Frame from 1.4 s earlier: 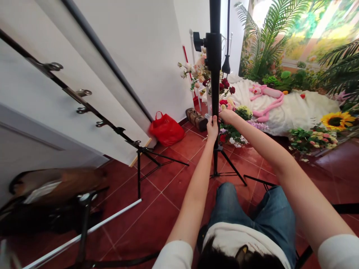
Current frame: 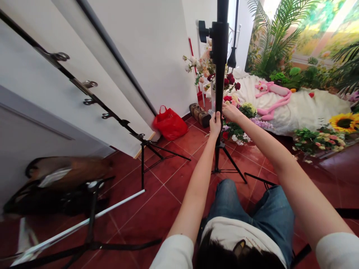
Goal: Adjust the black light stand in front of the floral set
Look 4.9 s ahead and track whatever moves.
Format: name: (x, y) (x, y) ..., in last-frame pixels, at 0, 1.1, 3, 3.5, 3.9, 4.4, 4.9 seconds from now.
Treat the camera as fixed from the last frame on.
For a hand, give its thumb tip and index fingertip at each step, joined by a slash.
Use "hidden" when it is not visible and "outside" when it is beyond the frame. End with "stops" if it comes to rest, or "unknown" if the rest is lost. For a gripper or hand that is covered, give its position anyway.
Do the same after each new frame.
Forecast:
left hand: (217, 112)/(221, 118) (217, 112)/(221, 118) (209, 112)/(218, 112) stops
right hand: (225, 118)/(222, 117) (228, 120)/(222, 115) (210, 110)/(216, 92) (218, 123)/(225, 103) (229, 125)/(224, 117) (225, 113)/(224, 118) (221, 113)/(220, 118)

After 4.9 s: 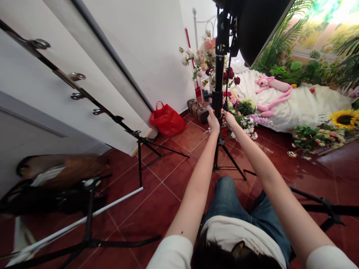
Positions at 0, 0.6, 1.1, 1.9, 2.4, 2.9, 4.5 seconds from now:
black light stand with reflector lamp: (217, 104) (217, 103) (217, 104) (218, 106) (241, 134) stops
black light stand with studio lamp: (348, 211) (348, 211) (348, 211) (348, 211) (348, 211) (348, 211) outside
left hand: (208, 107)/(219, 112) (208, 107)/(219, 113) (207, 107)/(219, 113) (208, 107)/(221, 112) (229, 153)/(227, 149) outside outside
right hand: (221, 109)/(220, 114) (226, 111)/(216, 116) (224, 107)/(221, 112) (239, 157)/(238, 156) (302, 213)/(298, 209) (355, 263)/(344, 256) outside

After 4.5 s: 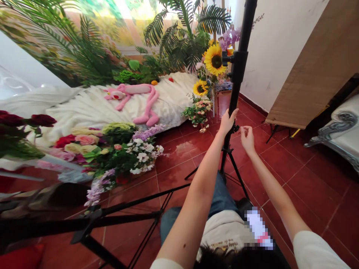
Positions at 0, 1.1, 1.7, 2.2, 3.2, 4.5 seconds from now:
left hand: (237, 108)/(235, 115) (239, 110)/(236, 116) (234, 116)/(233, 115) unknown
right hand: (241, 127)/(242, 130) (223, 67)/(229, 52) (221, 101)/(227, 93) (233, 121)/(238, 111) (229, 130)/(235, 136) (234, 126)/(235, 134)

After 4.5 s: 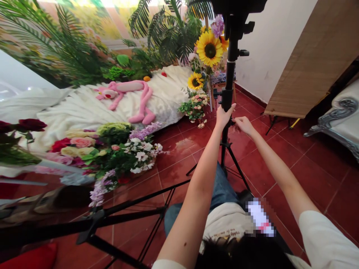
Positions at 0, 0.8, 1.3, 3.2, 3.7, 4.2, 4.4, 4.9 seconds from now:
black light stand with reflector lamp: (31, 233) (31, 233) (31, 233) outside outside outside outside outside
black light stand with studio lamp: (227, 101) (130, 217) stops
left hand: (236, 103)/(231, 108) (207, 140)/(208, 142) (70, 210)/(84, 208) outside outside outside outside outside
right hand: (231, 119)/(232, 127) (234, 119)/(233, 123) (182, 133)/(180, 131) outside outside (5, 205)/outside outside unknown

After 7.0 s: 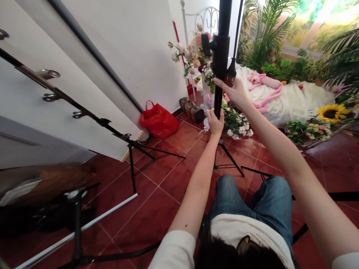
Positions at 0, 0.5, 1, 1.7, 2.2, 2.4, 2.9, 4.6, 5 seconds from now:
black light stand with reflector lamp: (218, 103) (218, 102) (220, 101) (221, 101) (220, 100) (219, 101) (220, 102) (291, 139) (291, 139)
black light stand with studio lamp: (347, 197) (347, 197) (347, 197) (347, 197) (347, 197) (347, 197) (347, 197) hidden outside
right hand: (215, 74)/(216, 81) (222, 107)/(225, 108) (223, 104)/(221, 112) (221, 107)/(219, 111) (227, 103)/(217, 113) (224, 101)/(220, 111) (220, 106)/(223, 114) outside/(350, 248) outside

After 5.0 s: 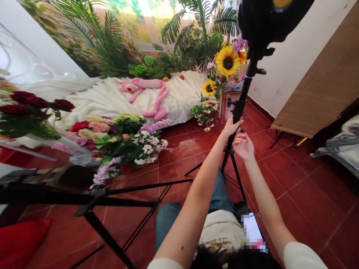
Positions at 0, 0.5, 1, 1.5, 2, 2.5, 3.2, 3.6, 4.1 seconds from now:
left hand: (243, 120)/(241, 117) (242, 122)/(241, 118) (242, 122)/(241, 118) (243, 122)/(241, 116) (241, 119)/(239, 117) (241, 113)/(240, 119) stops
right hand: (243, 132)/(242, 133) (244, 129)/(247, 132) (240, 136)/(240, 131) (232, 119)/(239, 111) (231, 103)/(234, 104) (232, 82)/(236, 84) (237, 136)/(244, 135) (240, 126)/(241, 135) (241, 127)/(239, 135)

